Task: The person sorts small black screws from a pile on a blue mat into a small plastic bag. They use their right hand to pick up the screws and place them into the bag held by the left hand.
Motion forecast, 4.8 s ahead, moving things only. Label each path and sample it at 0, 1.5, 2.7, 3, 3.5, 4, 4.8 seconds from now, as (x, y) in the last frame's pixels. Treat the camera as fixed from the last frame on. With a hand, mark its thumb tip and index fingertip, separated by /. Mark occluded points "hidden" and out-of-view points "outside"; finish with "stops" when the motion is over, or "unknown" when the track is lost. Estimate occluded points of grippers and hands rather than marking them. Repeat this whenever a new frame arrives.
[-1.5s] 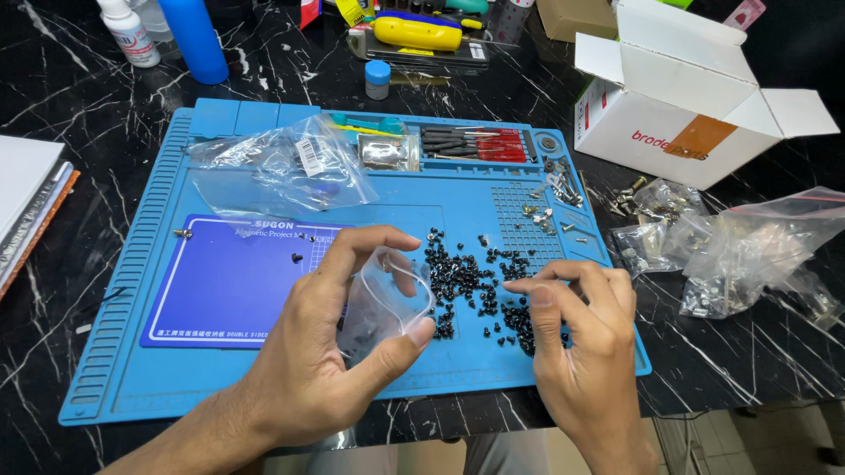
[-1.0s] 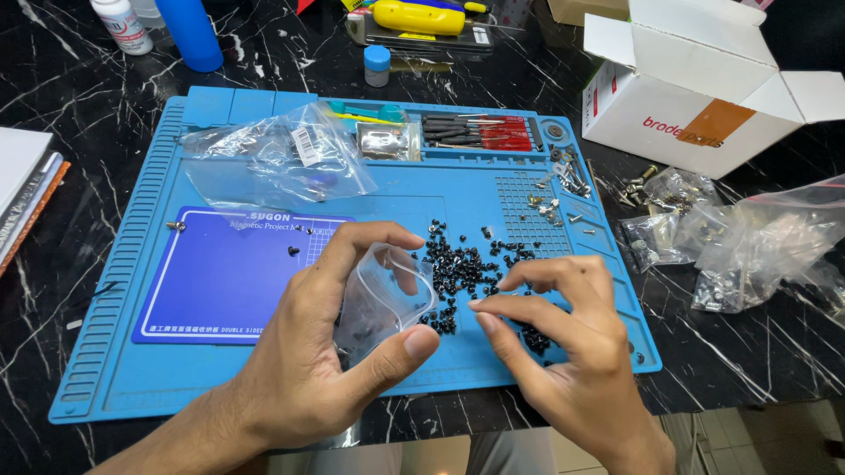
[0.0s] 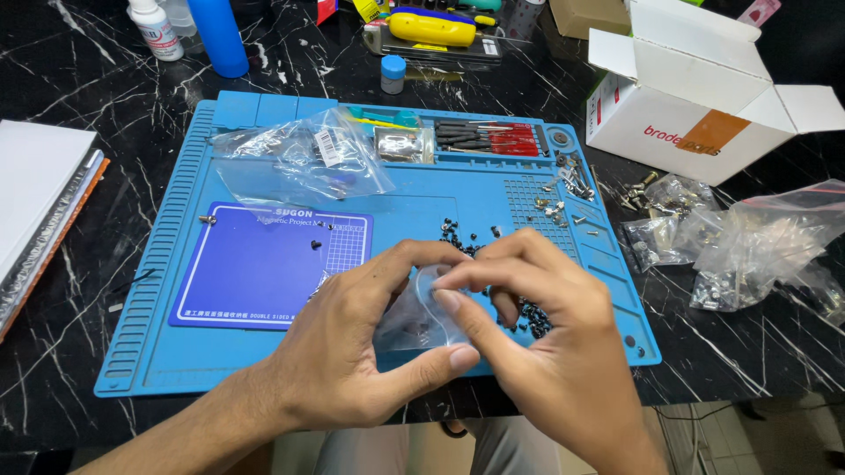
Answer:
small clear zip bag: (417, 317) (418, 298) (364, 230) (320, 188) (312, 217) (413, 339) (396, 312)
small bag full of black screws: hidden hidden (342, 309) (314, 332) (299, 310) (284, 288) (284, 288)
left hand: (468, 355)/(464, 272) (460, 330)/(456, 256) (349, 194)/(374, 183) (399, 205)/(342, 141) (392, 232)/(375, 182) (445, 346)/(463, 294) (437, 324)/(440, 262)
right hand: (444, 294)/(437, 289) (530, 282)/(516, 287) (546, 261)/(545, 279) (544, 263)/(545, 289) (537, 268)/(541, 291) (598, 255)/(580, 251) (537, 282)/(523, 267)

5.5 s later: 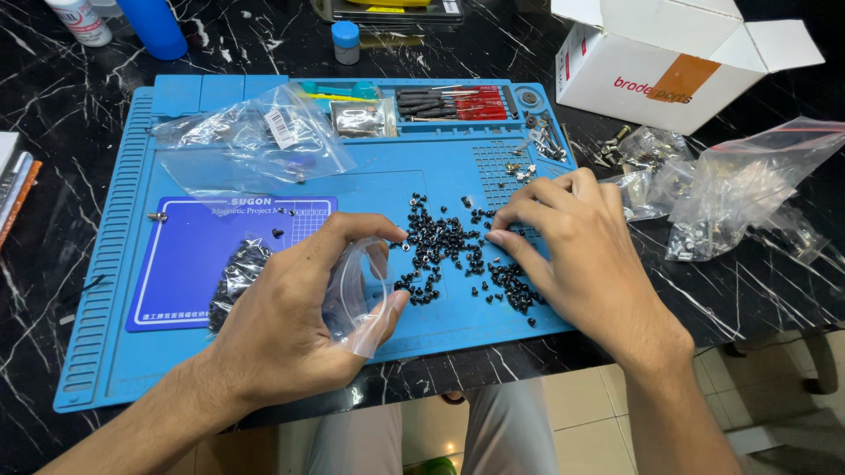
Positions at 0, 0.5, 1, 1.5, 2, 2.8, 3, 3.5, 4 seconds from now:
small black screw: hidden hidden (509, 257) (488, 282) hidden hidden hidden hidden hidden
right hand: (492, 238)/(497, 234) (506, 222)/(510, 224) (505, 263)/(528, 256) (484, 290)/(511, 273) (412, 271)/(427, 257) (506, 231)/(500, 230) (504, 216)/(498, 209) (491, 223)/(487, 219) (489, 218)/(486, 221)

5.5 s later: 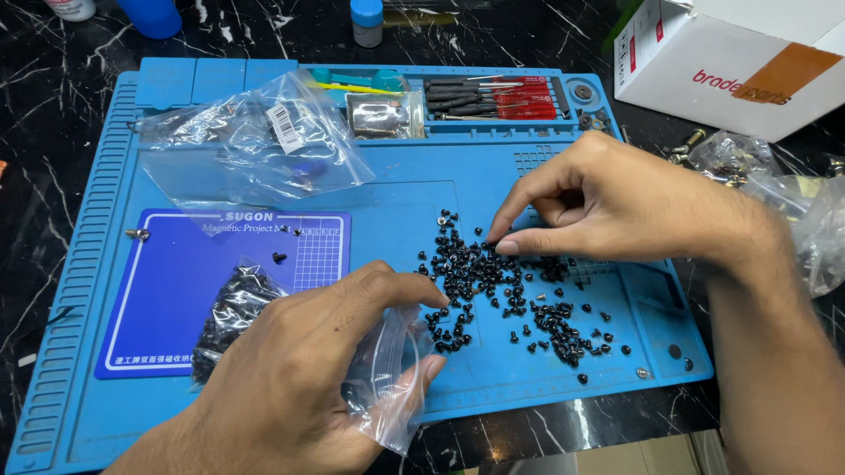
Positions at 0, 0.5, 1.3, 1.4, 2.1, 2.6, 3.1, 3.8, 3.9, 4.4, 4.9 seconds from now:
small clear zip bag: (389, 376) (387, 377) (387, 378) (386, 378) (387, 378) (386, 372) (377, 351) (370, 349) (368, 349) (374, 349) (378, 349)
left hand: (437, 369)/(439, 299) (436, 366)/(437, 300) (435, 367)/(438, 303) (434, 366)/(438, 304) (436, 369)/(435, 309) (436, 369)/(436, 295) (420, 360)/(420, 276) (429, 356)/(419, 276) (430, 354)/(419, 277) (431, 357)/(422, 278) (436, 358)/(424, 282)
right hand: (503, 257)/(491, 251) (489, 256)/(479, 252) (483, 285)/(479, 281) (486, 285)/(481, 280) (496, 283)/(499, 285) (489, 257)/(491, 258) (391, 355)/(386, 336) (522, 268)/(515, 260) (521, 272)/(514, 264) (510, 282)/(515, 279) (508, 283)/(507, 277)

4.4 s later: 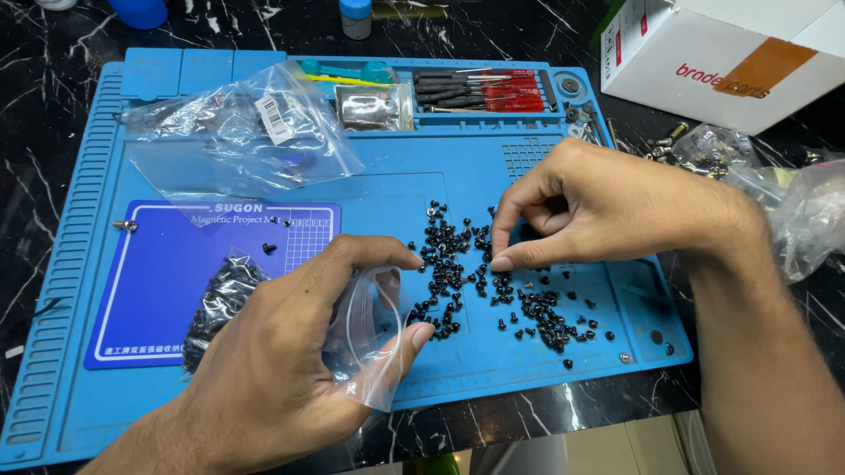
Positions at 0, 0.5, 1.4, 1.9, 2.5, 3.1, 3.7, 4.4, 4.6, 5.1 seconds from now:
right hand: (500, 271)/(505, 269) (496, 270)/(496, 265) (514, 258)/(521, 257) (506, 271)/(513, 269) (505, 270)/(523, 279) (464, 241)/(455, 221) (480, 264)/(482, 269) (415, 282)/(402, 263) (476, 190)/(483, 188) (506, 255)/(511, 259)

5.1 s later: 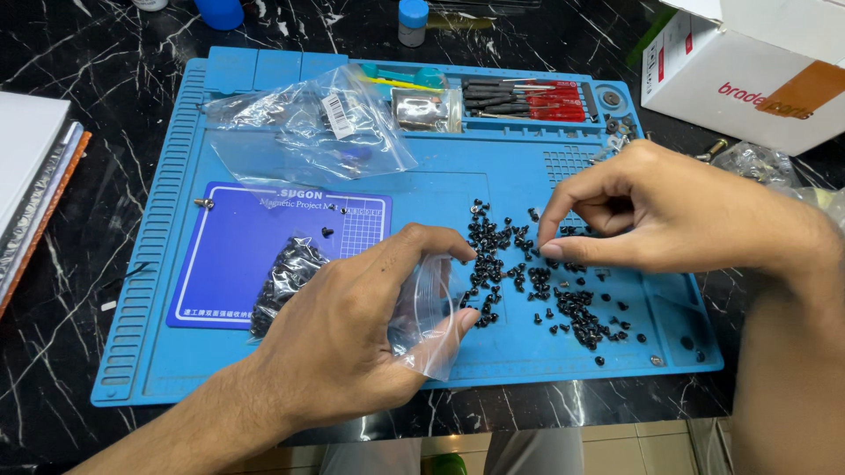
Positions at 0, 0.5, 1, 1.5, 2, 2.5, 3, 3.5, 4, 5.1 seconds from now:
right hand: (546, 256)/(550, 260) (591, 233)/(581, 239) (561, 224)/(540, 230) (511, 252)/(514, 251) (527, 255)/(524, 258) (505, 266)/(501, 267) (508, 270)/(500, 279) (514, 259)/(508, 271) (521, 212)/(521, 215) (517, 244)/(507, 238)

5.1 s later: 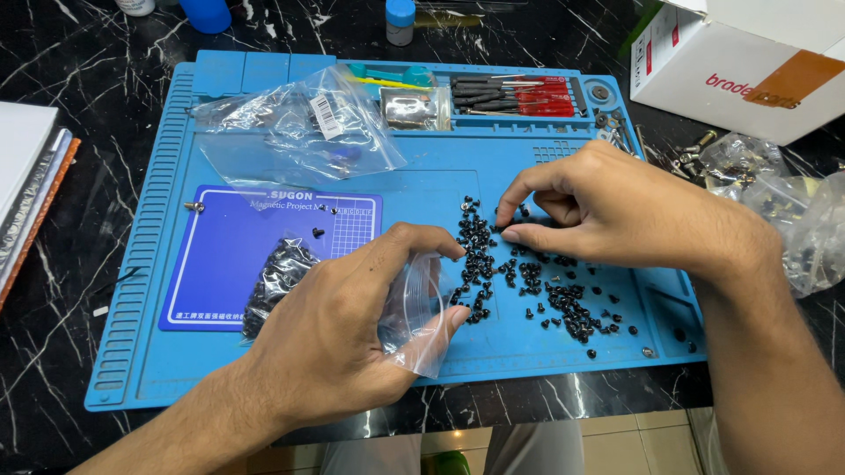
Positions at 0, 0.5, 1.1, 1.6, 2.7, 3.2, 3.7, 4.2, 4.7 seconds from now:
small clear zip bag: (415, 315) (414, 316) (413, 316) (415, 315) (415, 312) (415, 313) (418, 322) (422, 333) (422, 333)
left hand: (461, 319)/(455, 257) (458, 318)/(456, 258) (459, 320)/(456, 260) (463, 319)/(458, 256) (460, 319)/(455, 257) (460, 319)/(455, 258) (461, 324)/(461, 265) (462, 331)/(467, 278) (461, 336)/(467, 281)
right hand: (508, 240)/(499, 234) (521, 236)/(514, 235) (523, 232)/(514, 236) (489, 250)/(487, 246) (498, 232)/(490, 223) (484, 235)/(476, 226) (502, 204)/(511, 197) (582, 282)/(582, 277) (560, 303)/(559, 298)

